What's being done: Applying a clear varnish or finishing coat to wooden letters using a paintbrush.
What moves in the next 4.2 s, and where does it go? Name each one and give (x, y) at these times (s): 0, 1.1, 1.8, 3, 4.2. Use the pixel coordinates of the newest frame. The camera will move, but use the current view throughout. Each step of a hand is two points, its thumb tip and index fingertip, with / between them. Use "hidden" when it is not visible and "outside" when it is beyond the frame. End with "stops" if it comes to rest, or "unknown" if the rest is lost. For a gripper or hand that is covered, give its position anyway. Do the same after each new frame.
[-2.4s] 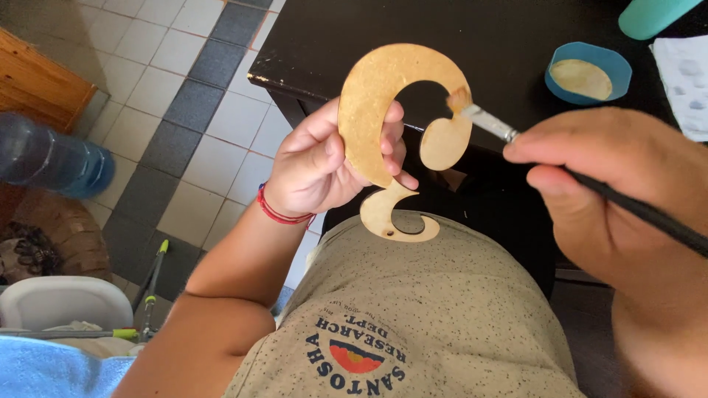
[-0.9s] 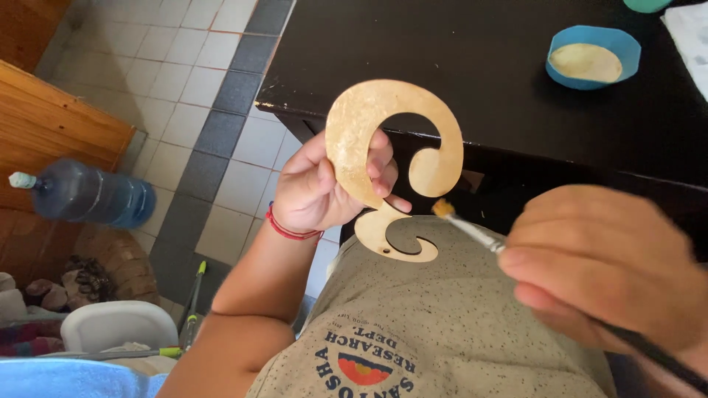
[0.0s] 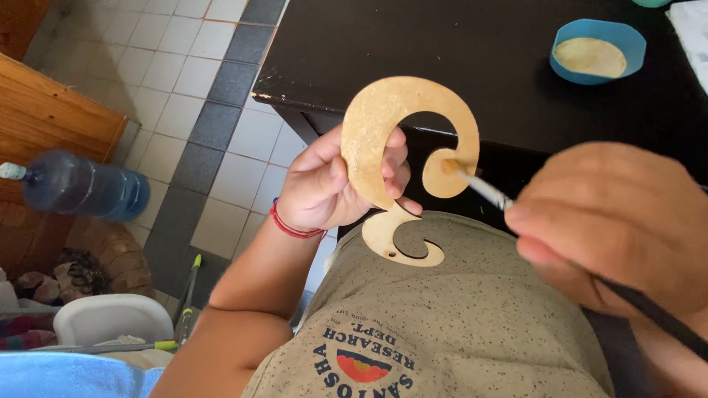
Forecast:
wooden cursive letter E: (365, 175) (366, 180) (370, 183) (387, 208) (362, 124)
paintbrush with black handle: (575, 261) (601, 247) (593, 256) (627, 199) (684, 17)
left hand: (343, 170)/(397, 138) (343, 175)/(400, 153) (346, 176)/(401, 152) (365, 199)/(422, 181) (350, 140)/(379, 106)
right hand: (519, 254)/(501, 220) (547, 248)/(526, 223) (536, 252)/(519, 224) (597, 201)/(558, 182) (672, 7)/(684, 34)

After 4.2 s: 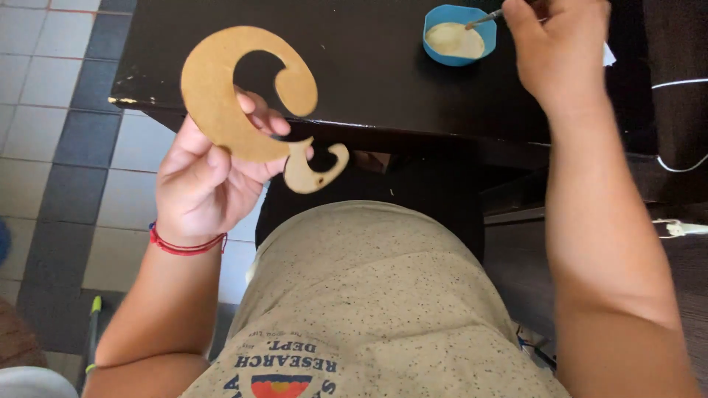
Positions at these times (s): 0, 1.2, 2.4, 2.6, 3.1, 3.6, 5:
wooden cursive letter E: (234, 133) (230, 128) (230, 141) (234, 142) (231, 143) (230, 142) (251, 156)
paintbrush with black handle: (518, 7) (435, 167) (416, 219) (415, 223) (416, 230) (429, 234) (426, 222)
left hand: (223, 153)/(252, 110) (207, 137)/(236, 86) (212, 155)/(245, 105) (216, 156)/(248, 104) (212, 156)/(247, 107) (210, 158)/(245, 105) (230, 174)/(266, 121)
right hand: outside/(520, 22) (413, 168)/(430, 153) (369, 207)/(380, 205) (359, 207)/(368, 205) (365, 213)/(374, 215) (387, 223)/(397, 222) (387, 203)/(403, 208)

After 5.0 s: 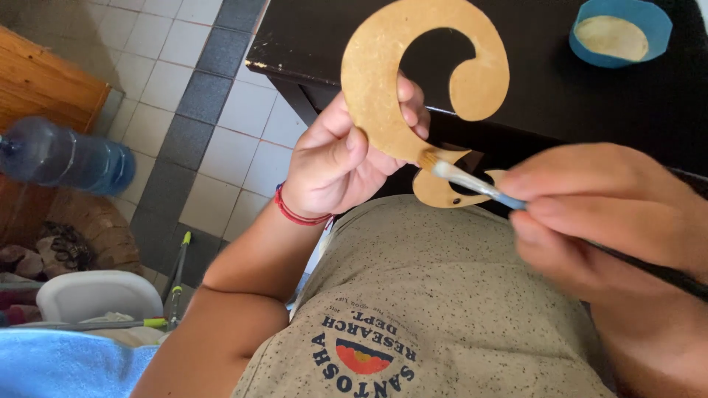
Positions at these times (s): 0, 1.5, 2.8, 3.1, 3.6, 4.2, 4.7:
wooden cursive letter E: (384, 126) (369, 108) (330, 111) (331, 103) (358, 76) (381, 82) (351, 91)
paintbrush with black handle: (570, 232) (571, 246) (615, 262) (638, 173) (637, 167) (605, 176) (649, 171)
left hand: (362, 140)/(406, 93) (344, 112)/(391, 65) (313, 127)/(342, 71) (309, 118)/(324, 48) (332, 88)/(351, 17) (351, 91)/(375, 33) (333, 121)/(356, 44)
right hand: (523, 201)/(543, 210) (517, 216)/(538, 218) (583, 236)/(608, 246) (620, 180)/(612, 167) (631, 175)/(626, 153) (590, 193)/(619, 170) (677, 181)/(687, 164)

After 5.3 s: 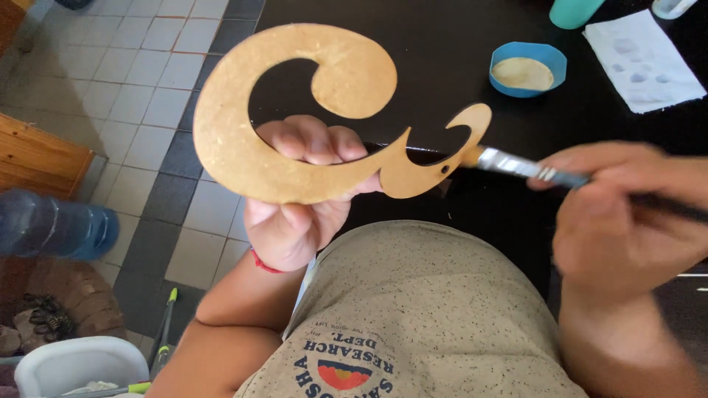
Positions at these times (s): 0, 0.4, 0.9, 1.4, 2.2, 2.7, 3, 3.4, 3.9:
wooden cursive letter E: (285, 179) (294, 162) (301, 157) (299, 155) (303, 158) (290, 147) (300, 153) (310, 161) (330, 171)
paintbrush with black handle: (597, 185) (598, 169) (588, 197) (565, 250) (586, 227) (575, 252) (555, 232) (537, 260) (537, 223)
left hand: (295, 208)/(297, 148) (278, 180)/(293, 124) (283, 170)/(297, 122) (283, 169)/(299, 120) (289, 172)/(307, 125) (274, 158)/(294, 113) (284, 162)/(305, 126) (289, 160)/(313, 129) (307, 170)/(341, 140)
right hand: (599, 180)/(612, 178) (610, 162)/(624, 154) (574, 196)/(592, 190) (525, 258)/(544, 241) (561, 218)/(585, 218) (555, 264)/(581, 257) (558, 260)/(544, 250) (524, 261)/(540, 264) (530, 232)/(546, 226)

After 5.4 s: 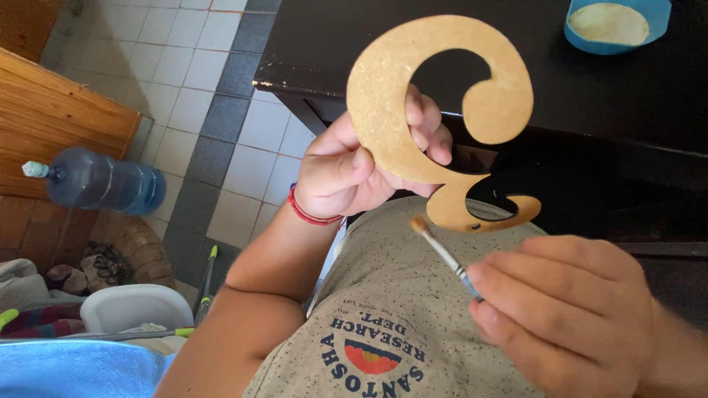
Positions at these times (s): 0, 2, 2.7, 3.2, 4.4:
wooden cursive letter E: (400, 157) (441, 199) (433, 197) (436, 192) outside
paintbrush with black handle: (478, 294) (526, 209) (535, 281) (509, 270) (702, 160)
left hand: (370, 159)/(420, 120) (414, 171)/(499, 161) (404, 174)/(489, 158) (407, 188)/(484, 163) outside
right hand: (480, 327)/(492, 315) (551, 248)/(529, 226) (549, 312)/(526, 279) (551, 330)/(530, 293) outside

